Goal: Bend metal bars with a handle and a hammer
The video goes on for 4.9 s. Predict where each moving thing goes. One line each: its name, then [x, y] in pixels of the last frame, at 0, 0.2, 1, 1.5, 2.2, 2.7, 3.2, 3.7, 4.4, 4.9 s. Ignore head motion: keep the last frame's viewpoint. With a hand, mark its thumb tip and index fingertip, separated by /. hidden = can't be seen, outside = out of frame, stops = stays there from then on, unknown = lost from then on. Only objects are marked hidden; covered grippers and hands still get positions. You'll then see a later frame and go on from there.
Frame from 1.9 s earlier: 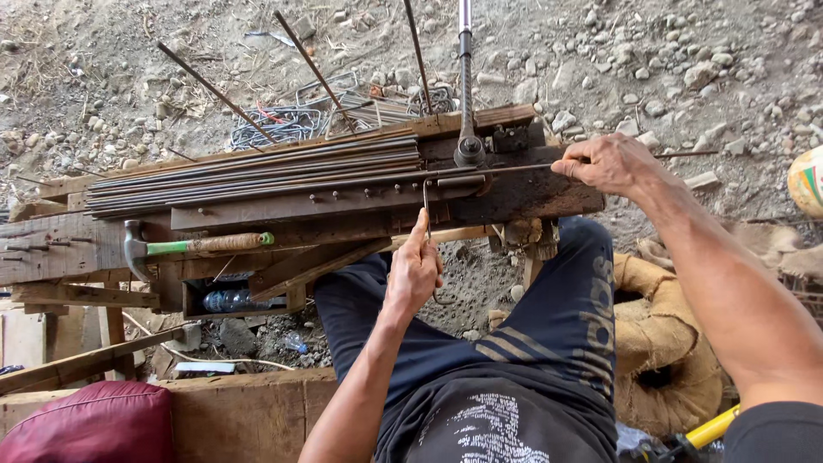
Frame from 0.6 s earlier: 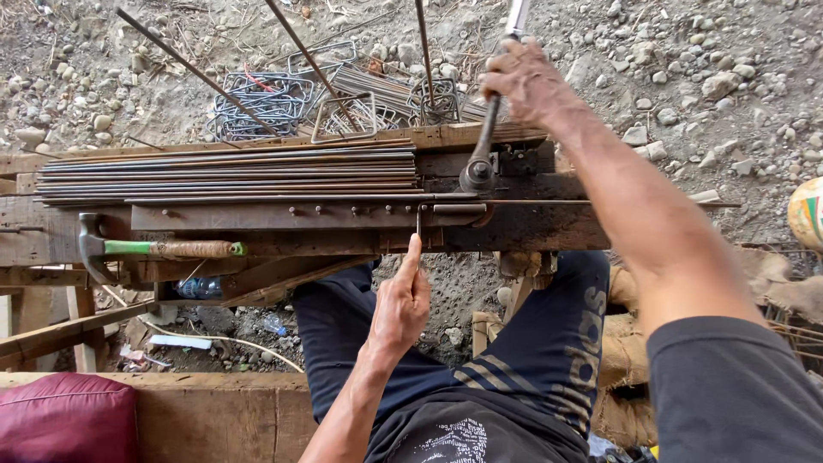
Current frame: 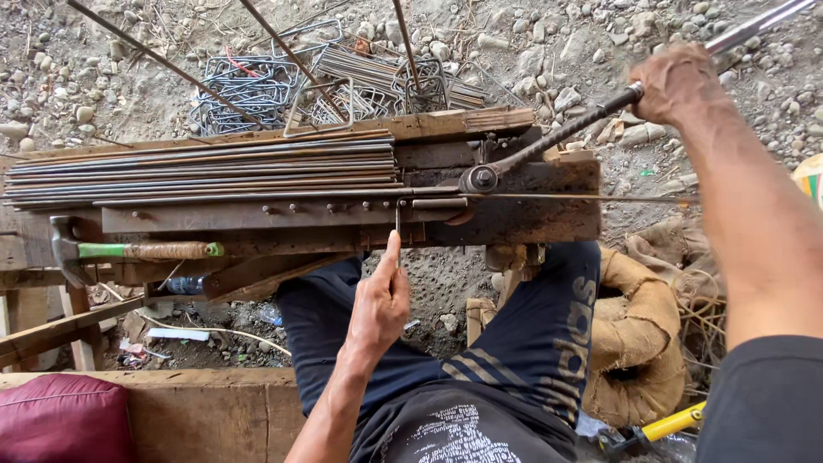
bent steel bar (stirrup): [476, 195] [473, 197] [477, 198] [477, 233] [468, 242] [469, 238] [466, 258] [458, 293] [448, 268] [404, 215]
long metal bending handle: [637, 93] [635, 92] [674, 147] [679, 270] [656, 321] [673, 266] [674, 247] [716, 376] [541, 75] [461, 40]
left hand: [401, 274]/[393, 232] [413, 287]/[388, 240] [407, 325]/[400, 257] [402, 339]/[400, 269] [399, 342]/[393, 272] [407, 330]/[404, 281] [381, 299]/[399, 269] [389, 270]/[403, 249] [355, 201]/[366, 210] [339, 238]/[355, 215]
right hand: [634, 103]/[654, 105] [647, 102]/[635, 78] [725, 140]/[714, 138] [647, 263]/[679, 280] [646, 313]/[658, 325] [648, 266]/[678, 277] [646, 251]/[663, 240] [488, 353]/[500, 276] [449, 146]/[481, 165] [629, 179]/[584, 192]

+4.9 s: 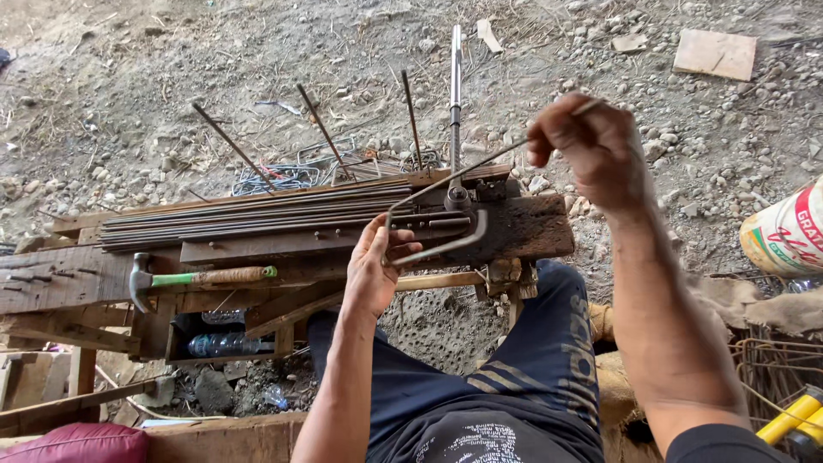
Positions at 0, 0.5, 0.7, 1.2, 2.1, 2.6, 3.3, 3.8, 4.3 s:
bent steel bar (stirrup): [431, 188] [433, 208] [432, 214] [404, 223] [409, 220] [408, 225] [410, 224] [410, 217] [404, 222]
long metal bending handle: [455, 113] [455, 113] [455, 113] [455, 113] [455, 113] [473, 127] [580, 150] [587, 152] [628, 213]
left hand: [379, 230]/[389, 216] [369, 238]/[382, 223] [374, 246]/[385, 230] [365, 259]/[357, 235] [369, 253]/[363, 230] [369, 255]/[360, 233] [378, 252]/[365, 229] [474, 266]/[470, 268] [469, 268]/[467, 273]
right hand: [546, 117]/[531, 137] [605, 164]/[580, 173] [595, 184]/[572, 192] [529, 200]/[514, 206] [501, 156]/[499, 155] [474, 145]/[469, 147] [576, 156]/[595, 158] [587, 150]/[594, 152] [627, 218]/[643, 234]

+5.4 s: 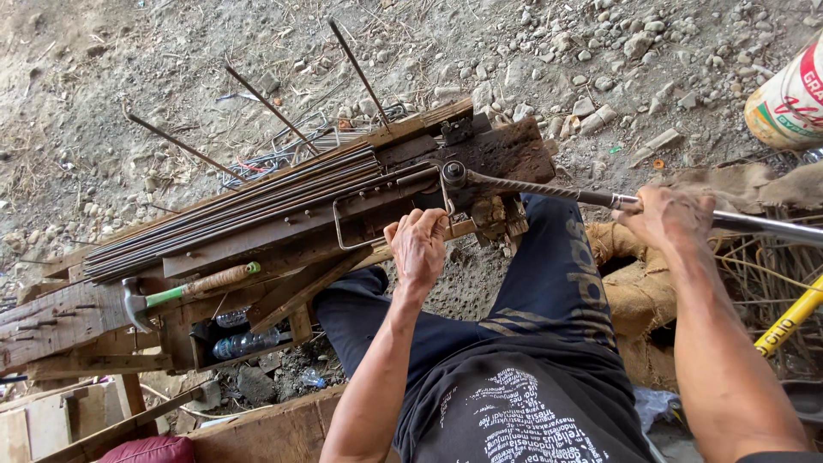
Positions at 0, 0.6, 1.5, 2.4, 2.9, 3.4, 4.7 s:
bent steel bar (stirrup): [365, 189] [365, 191] [385, 185] [408, 177] stops
long metal bending handle: [620, 202] [617, 169] [618, 164] [616, 163] [596, 128] [550, 75] [553, 80]
left hand: [447, 219]/[448, 222] [455, 223]/[453, 222] [353, 225]/[349, 229] [468, 282]/[450, 247] [475, 276]/[452, 238] [483, 278]/[457, 244] [475, 274]/[456, 241]
right hand: [612, 216]/[644, 219] [611, 187]/[639, 185] [613, 179]/[643, 171] [618, 172]/[642, 176] [586, 132]/[612, 130] [563, 73]/[570, 76] [561, 91]/[564, 84]

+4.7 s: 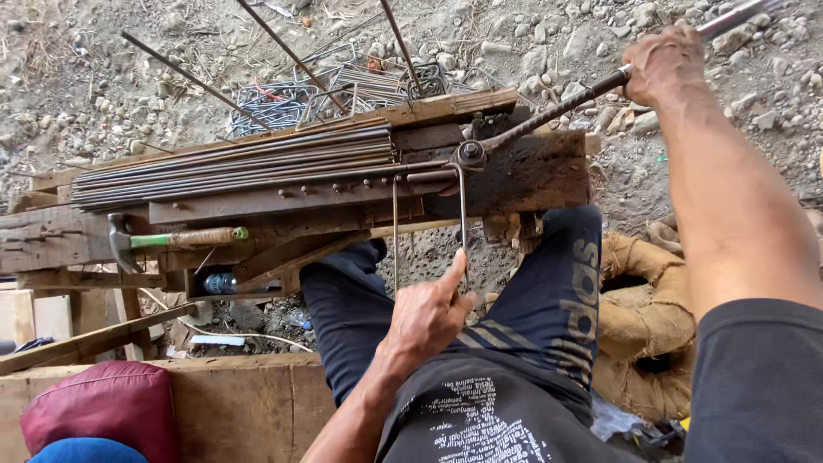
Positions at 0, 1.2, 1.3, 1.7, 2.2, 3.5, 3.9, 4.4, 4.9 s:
bent steel bar (stirrup): [431, 174] [436, 197] [436, 199] [455, 214] [398, 233] hidden [308, 118] hidden hidden
long metal bending handle: [624, 75] [641, 258] [650, 237] [656, 210] [409, 30] stops
left hand: [473, 296]/[462, 252] [471, 301]/[463, 256] [474, 295]/[467, 258] [458, 211]/[450, 212] [307, 226]/[318, 235] [307, 299]/[308, 288] [305, 313]/[306, 303] [311, 305]/[312, 295] [309, 306]/[311, 296]
right hand: [628, 88]/[635, 79] [635, 288]/[657, 300] [646, 267]/[668, 277] [649, 241]/[666, 227] [494, 215]/[479, 236] [313, 141]/[322, 128] [340, 118]/[342, 114] [313, 119]/[320, 125] [329, 123]/[328, 123]

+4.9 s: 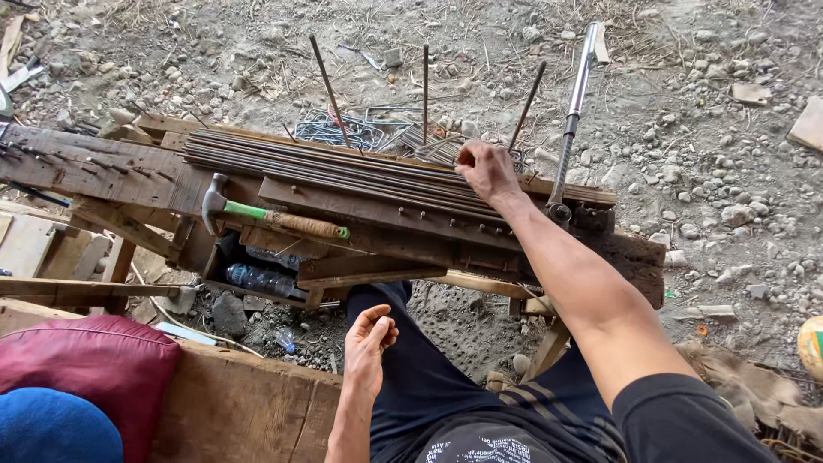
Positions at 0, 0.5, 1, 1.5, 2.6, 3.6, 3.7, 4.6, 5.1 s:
long metal bending handle: [572, 121] [578, 122] [580, 122] [645, 176] [586, 125] stops
claw hammer with green handle: [266, 216] [266, 216] [266, 216] [266, 216] [266, 216] [266, 216] [266, 216] [266, 216] [276, 232]
straight steel bar: hidden hidden hidden hidden [404, 184] [631, 264] [630, 257] [580, 252] [561, 260]
left hand: [387, 318]/[387, 309] [374, 310]/[375, 300] [364, 315]/[366, 305] [361, 197]/[362, 189] [506, 219]/[515, 226] [600, 370]/[617, 375] [588, 355]/[608, 356] [513, 373]/[522, 367] [472, 370]/[475, 363]
right hand: [461, 165]/[462, 165] [570, 164]/[549, 165] [584, 178]/[560, 155] [644, 211]/[616, 181] [573, 251]/[568, 242] [601, 301]/[591, 294] [596, 298]/[586, 293] [373, 271]/[363, 250] [315, 257]/[309, 248]

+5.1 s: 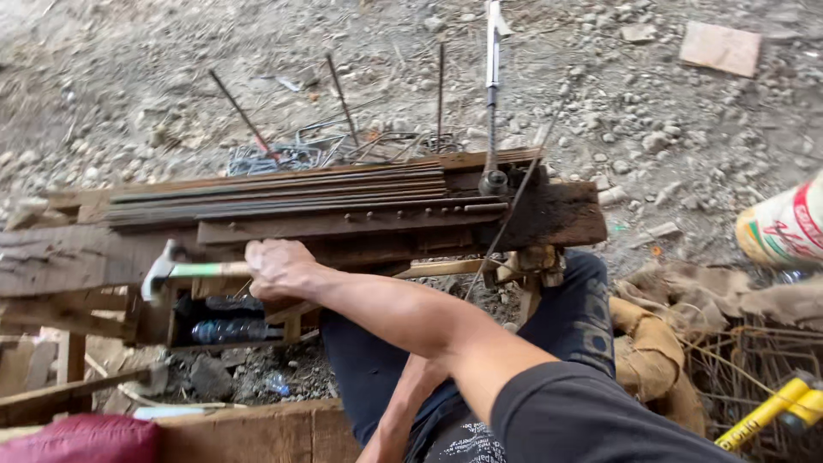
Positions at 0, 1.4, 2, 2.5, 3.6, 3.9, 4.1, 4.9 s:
claw hammer with green handle: [221, 270] [619, 241] [617, 245] [643, 244] [619, 241] [668, 265] [681, 285] [711, 241]
straight steel bar: [507, 219] [508, 259] [558, 204] [541, 230] [498, 266] [574, 251] [597, 237] [547, 224]
left hand: [455, 345]/[457, 338] [421, 378]/[426, 394] [480, 301]/[488, 315] [458, 338]/[463, 354] [413, 392]/[415, 409] [540, 363]/[538, 377] [584, 305]/[594, 319] [482, 328]/[489, 339]
right hand: [268, 282]/[260, 276] [627, 257]/[621, 259] [621, 270]/[622, 297] [639, 270]/[634, 294] [627, 265]/[617, 266] [659, 292]/[641, 309] [674, 308]/[655, 326] [689, 271]/[658, 284]

